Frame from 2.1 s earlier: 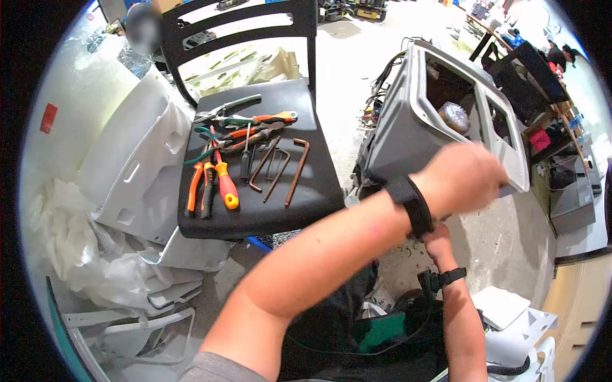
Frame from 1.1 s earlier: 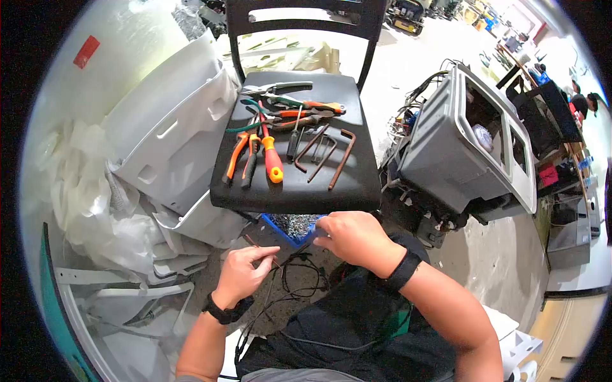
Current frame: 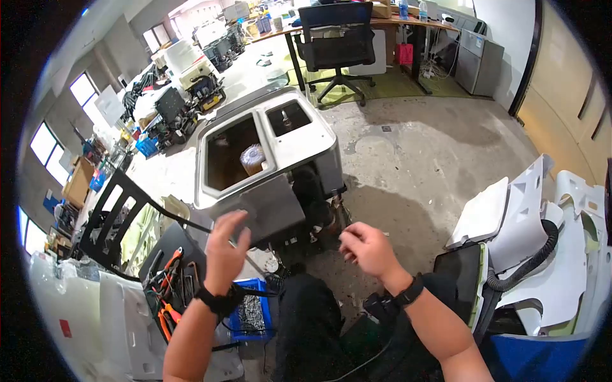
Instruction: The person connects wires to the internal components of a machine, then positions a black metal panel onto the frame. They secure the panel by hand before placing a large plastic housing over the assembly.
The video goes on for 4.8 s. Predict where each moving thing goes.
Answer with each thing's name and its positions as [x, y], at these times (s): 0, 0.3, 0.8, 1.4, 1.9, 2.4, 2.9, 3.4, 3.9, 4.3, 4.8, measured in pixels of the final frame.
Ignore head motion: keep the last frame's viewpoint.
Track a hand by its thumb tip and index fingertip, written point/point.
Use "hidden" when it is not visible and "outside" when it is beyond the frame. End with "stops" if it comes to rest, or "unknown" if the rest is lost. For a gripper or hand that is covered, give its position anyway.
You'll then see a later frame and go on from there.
thin rusty hex key: [342, 220] [374, 202] [396, 190] [383, 191] [382, 209] [366, 229] [354, 265] [352, 256] [334, 244] stops
left hand: [246, 232]/[244, 215] [306, 164]/[303, 146] [339, 147]/[325, 150] [319, 181]/[306, 186] [318, 198]/[304, 202] [321, 217]/[320, 202] [351, 272]/[351, 266] [346, 258]/[344, 258] [339, 246]/[341, 252] stops
right hand: [344, 234]/[341, 238] [379, 212]/[373, 218] [394, 207]/[389, 213] [382, 204]/[377, 210] [381, 222]/[377, 226] [367, 239]/[366, 242] [363, 264]/[358, 267] [358, 257]/[355, 259] [339, 256]/[337, 259] stops

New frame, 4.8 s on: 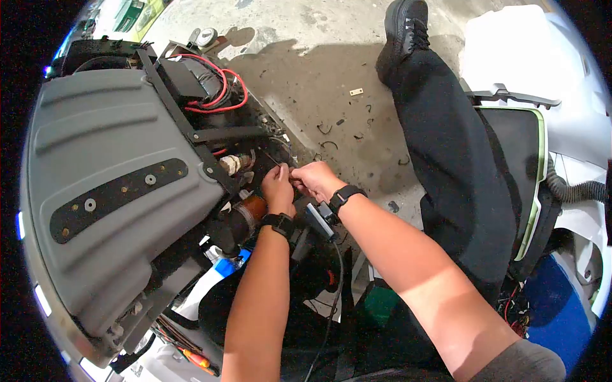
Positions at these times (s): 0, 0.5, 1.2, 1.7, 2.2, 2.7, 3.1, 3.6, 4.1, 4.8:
left hand: [283, 164]/[290, 167] [283, 163]/[291, 167] [286, 165]/[293, 168] [282, 163]/[289, 167] [280, 163]/[289, 166] [286, 164]/[290, 165] [284, 164]/[285, 161] [285, 167]/[288, 161] [294, 177]/[288, 170] [287, 174]/[285, 164]

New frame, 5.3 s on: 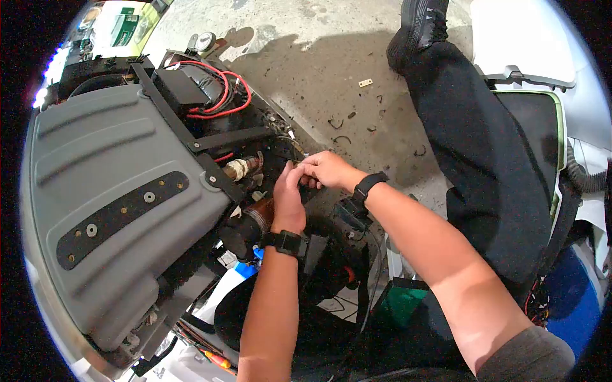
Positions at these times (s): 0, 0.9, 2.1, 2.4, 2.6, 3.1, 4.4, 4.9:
left hand: [300, 166]/[299, 158] [297, 161]/[303, 159] [292, 160]/[298, 158] [291, 160]/[299, 158] [292, 159]/[299, 158] [299, 159]/[304, 157] [293, 162]/[300, 158] [284, 156]/[293, 155]

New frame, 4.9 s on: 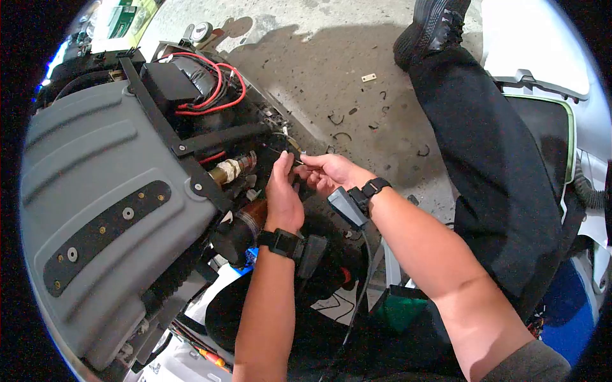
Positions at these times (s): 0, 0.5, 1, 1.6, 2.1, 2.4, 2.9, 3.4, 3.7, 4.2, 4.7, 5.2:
thin rusty hex key: [281, 153] [280, 154] [281, 154] [281, 156] [285, 159] [283, 159] [283, 154] [281, 153] [285, 154] [296, 160] [294, 157] [293, 152]
left hand: [280, 155]/[290, 153] [280, 156]/[291, 153] [284, 154]/[297, 152] [280, 157]/[291, 153] [284, 158]/[293, 155] [288, 159]/[296, 158] [294, 160]/[300, 157] [292, 162]/[288, 154] [292, 157]/[291, 154] [297, 159]/[298, 155] [293, 157]/[295, 154] [295, 154]/[297, 152]
right hand: [302, 155]/[301, 169] [300, 160]/[300, 170] [297, 171]/[305, 172] [301, 174]/[308, 173] [302, 160]/[300, 170] [301, 159]/[301, 165] [299, 159]/[302, 169] [297, 160]/[306, 166] [297, 153]/[304, 161] [308, 154]/[299, 169] [309, 147]/[300, 163] [303, 149]/[303, 157]

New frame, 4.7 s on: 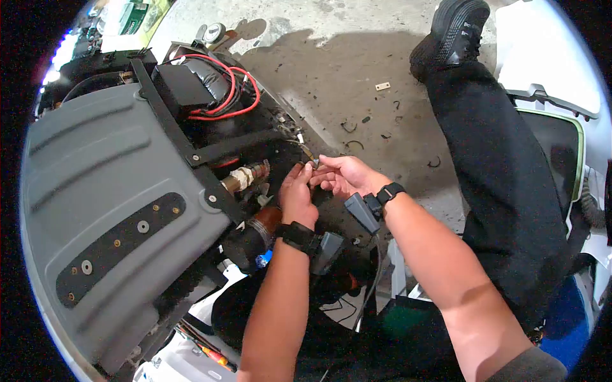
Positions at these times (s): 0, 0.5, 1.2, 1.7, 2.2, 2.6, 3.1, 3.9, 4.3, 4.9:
thin rusty hex key: [306, 165] [305, 161] [297, 163] [291, 164] [287, 159] [292, 164] [290, 167] [293, 163] [302, 167] [298, 168]
left hand: [305, 164]/[308, 161] [307, 163]/[310, 160] [308, 167]/[315, 165] [320, 180]/[323, 169] [310, 176]/[314, 172] [309, 178]/[316, 173] [306, 177]/[312, 171] [307, 173]/[309, 168] [305, 168]/[313, 167] [302, 169]/[310, 172]
right hand: [321, 156]/[312, 172] [316, 159]/[315, 166] [310, 159]/[312, 157] [300, 157]/[302, 155] [300, 161]/[302, 158] [298, 160]/[302, 158] [299, 159]/[298, 158] [295, 163]/[299, 164] [311, 167]/[314, 185] [308, 173]/[305, 178]

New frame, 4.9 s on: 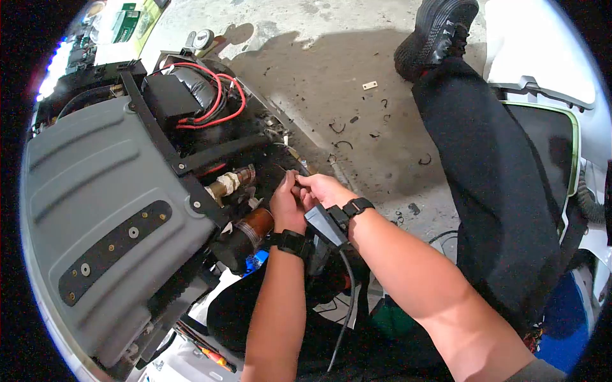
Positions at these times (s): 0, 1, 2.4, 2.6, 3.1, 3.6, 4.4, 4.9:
thin rusty hex key: [286, 171] [285, 166] [279, 160] [288, 165] [289, 164] [292, 162] [291, 162] [297, 160]
left hand: [289, 172]/[297, 174] [288, 168]/[298, 167] [289, 162]/[294, 163] [288, 161]/[294, 163] [288, 161]/[294, 167] [288, 159]/[296, 159] stops
right hand: [296, 176]/[293, 180] [297, 169]/[304, 179] [299, 165]/[307, 175] [302, 167]/[303, 183] [296, 166]/[298, 178] [295, 169]/[304, 172] [298, 172]/[304, 172] [314, 161]/[320, 160]

